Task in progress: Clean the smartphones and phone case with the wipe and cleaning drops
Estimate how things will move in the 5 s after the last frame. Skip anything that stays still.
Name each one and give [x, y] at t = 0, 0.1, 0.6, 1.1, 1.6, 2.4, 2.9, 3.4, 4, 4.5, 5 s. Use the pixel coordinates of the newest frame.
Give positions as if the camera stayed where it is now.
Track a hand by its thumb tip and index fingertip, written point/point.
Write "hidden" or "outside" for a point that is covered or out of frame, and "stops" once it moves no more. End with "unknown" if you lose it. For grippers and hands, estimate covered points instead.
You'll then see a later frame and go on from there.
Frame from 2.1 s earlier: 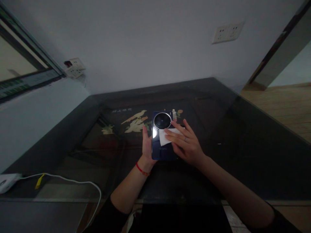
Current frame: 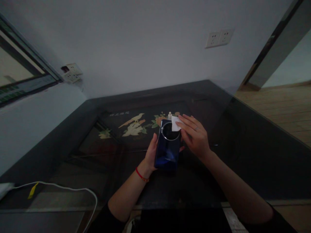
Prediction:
blue smartphone: [168, 146] [170, 148] [168, 146] [170, 149] [167, 145] [169, 148] [169, 148] [157, 138] [157, 140] [166, 137] [183, 141]
white wipe: [176, 124] [175, 125] [166, 139] [173, 127] [174, 128] [170, 131] [171, 129] [185, 120] [191, 129] [198, 133] [198, 133]
left hand: [157, 132]/[174, 130] [160, 134]/[176, 131] [154, 132]/[174, 131] [155, 132]/[172, 129] [153, 131]/[172, 129] [156, 131]/[173, 131] [157, 132]/[174, 132] [146, 125]/[164, 123] [157, 130]/[160, 129] [162, 138]/[154, 121] [170, 142]/[167, 133]
right hand: [182, 130]/[174, 123] [181, 130]/[173, 124] [170, 145]/[161, 143] [181, 134]/[173, 126] [177, 135]/[169, 130] [174, 138]/[164, 132] [175, 137]/[166, 130] [193, 121]/[186, 118] [187, 127]/[184, 124] [167, 140]/[165, 130] [185, 139]/[184, 127]

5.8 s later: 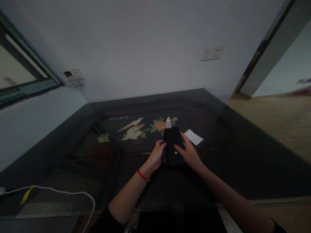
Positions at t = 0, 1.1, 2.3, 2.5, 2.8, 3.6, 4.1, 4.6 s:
blue smartphone: [174, 146] [172, 145] [168, 141] [168, 140] [168, 141] [181, 149] [182, 149] [185, 144]
black phone case: [165, 149] [172, 146] [168, 142] [168, 142] [168, 142] [181, 149] [182, 150] [185, 145]
left hand: [166, 145]/[165, 141] [172, 145]/[170, 140] [168, 142]/[166, 137] [168, 142]/[166, 138] [169, 142]/[166, 138] [181, 151]/[179, 141] [182, 151]/[180, 142] [178, 152]/[176, 144]
right hand: [175, 145]/[179, 131] [174, 146]/[178, 130] [175, 153]/[173, 151] [175, 153]/[173, 152] [174, 153]/[174, 151] [188, 131]/[183, 131] [187, 132]/[184, 132] [186, 129]/[185, 128]

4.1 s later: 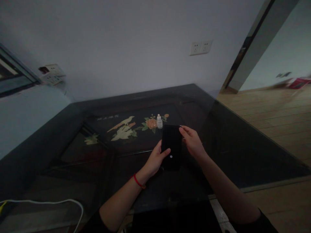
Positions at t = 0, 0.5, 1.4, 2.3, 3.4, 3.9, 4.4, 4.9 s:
blue smartphone: [172, 147] [175, 141] [165, 145] stops
white wipe: [183, 133] [183, 133] [183, 133] [181, 132] [174, 139] stops
black phone case: [172, 148] [175, 142] [165, 146] stops
left hand: [172, 149]/[171, 139] [169, 150]/[167, 142] [161, 165]/[156, 155] [160, 166]/[155, 154] [163, 163]/[155, 150] [150, 135]/[148, 144] [141, 132]/[141, 139] [142, 132]/[142, 139]
right hand: [177, 128]/[175, 128] [177, 126]/[176, 125] [168, 131]/[170, 131] [184, 135]/[181, 131] [161, 128]/[161, 124] [186, 123]/[190, 130] [188, 125]/[194, 132] [183, 127]/[190, 134]

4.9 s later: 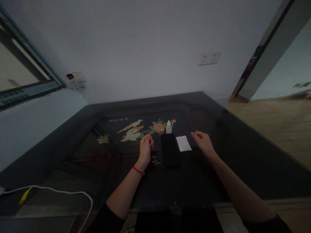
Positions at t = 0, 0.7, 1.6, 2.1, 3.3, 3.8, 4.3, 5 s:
blue smartphone: [170, 150] [170, 150] [169, 149] [170, 149] [170, 149] [169, 149] [168, 148] [164, 147]
black phone case: [170, 150] [170, 150] [169, 150] [170, 150] [170, 150] [169, 149] [168, 149] [164, 148]
left hand: [151, 135]/[151, 141] [153, 136]/[153, 131] [158, 139]/[154, 134] [159, 139]/[154, 134] [163, 141]/[156, 134] [163, 144]/[159, 135] [162, 144]/[162, 139] [160, 137]/[163, 139]
right hand: [190, 132]/[197, 140] [181, 147]/[181, 141] [178, 151]/[178, 144] [179, 151]/[178, 144] [178, 152]/[177, 147] [178, 153]/[175, 146] [175, 147]/[174, 141] [177, 132]/[172, 129]

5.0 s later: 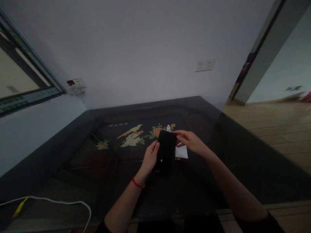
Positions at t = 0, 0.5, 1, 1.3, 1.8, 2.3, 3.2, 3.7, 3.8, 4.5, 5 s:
blue smartphone: [165, 152] [164, 152] [165, 152] [163, 152] [164, 155] [163, 156] [165, 159] [165, 153] [165, 152] [167, 154] [168, 154]
black phone case: [165, 153] [164, 153] [165, 153] [163, 153] [164, 155] [163, 156] [165, 160] [166, 155] [166, 154] [168, 155] [169, 156]
left hand: [160, 142]/[164, 144] [161, 145]/[164, 144] [161, 146]/[163, 146] [160, 146]/[162, 147] [162, 148]/[164, 149] [162, 149]/[162, 150] [163, 149]/[166, 145] [175, 163]/[164, 136] [175, 162]/[165, 136] [174, 162]/[168, 139] [174, 164]/[169, 143]
right hand: [177, 137]/[172, 134] [181, 146]/[173, 143] [180, 150]/[172, 145] [180, 150]/[172, 145] [183, 154]/[174, 150] [180, 155]/[178, 154] [180, 156]/[173, 154] [175, 153]/[173, 151] [174, 154]/[172, 152] [175, 158]/[172, 155] [175, 152]/[170, 151]

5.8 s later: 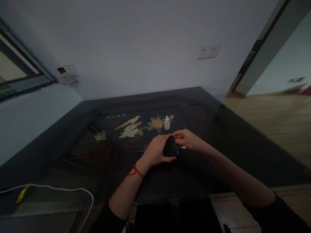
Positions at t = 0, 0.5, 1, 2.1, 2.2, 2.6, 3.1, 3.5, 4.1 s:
blue smartphone: [169, 148] [172, 143] [172, 142] [164, 143] [164, 143] [153, 139] [149, 146] [146, 145] [145, 150]
left hand: [175, 159]/[172, 135] [163, 155]/[166, 136] [166, 154]/[167, 132] [174, 155]/[167, 131] [174, 156]/[167, 131] [163, 143]/[152, 127] [152, 129]/[149, 128] [156, 133]/[148, 128] [154, 135]/[146, 130]
right hand: [174, 143]/[169, 141] [182, 137]/[177, 135] [182, 136]/[177, 131] [169, 141]/[166, 132] [170, 141]/[166, 133] [181, 139]/[175, 130] [175, 129]/[170, 127] [165, 132]/[161, 132] [164, 130]/[160, 129]

